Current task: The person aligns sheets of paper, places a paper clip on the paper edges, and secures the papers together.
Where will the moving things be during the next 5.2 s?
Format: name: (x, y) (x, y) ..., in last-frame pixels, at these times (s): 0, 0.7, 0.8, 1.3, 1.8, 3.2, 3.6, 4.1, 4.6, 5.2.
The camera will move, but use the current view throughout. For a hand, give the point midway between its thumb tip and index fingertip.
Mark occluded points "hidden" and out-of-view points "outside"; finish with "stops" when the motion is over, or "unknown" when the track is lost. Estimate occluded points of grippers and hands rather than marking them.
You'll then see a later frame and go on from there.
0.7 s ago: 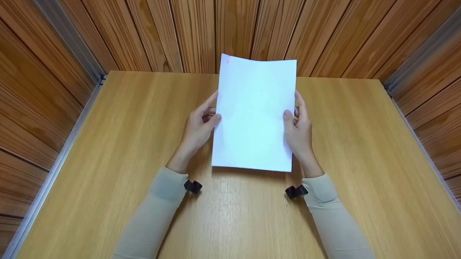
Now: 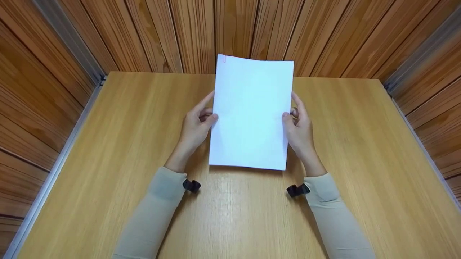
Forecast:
stack of white paper with pink paper clip: (251, 115) (252, 115) (252, 115) (250, 118) (248, 119) (247, 127) (246, 129) (245, 132) (243, 134) (243, 135)
left hand: (219, 104) (220, 104) (220, 104) (219, 105) (218, 105) (219, 114) (220, 115) (219, 118) stops
right hand: (292, 103) (292, 104) (292, 104) (289, 106) (288, 107) (282, 112) (280, 113) (278, 116) (276, 118) (274, 119)

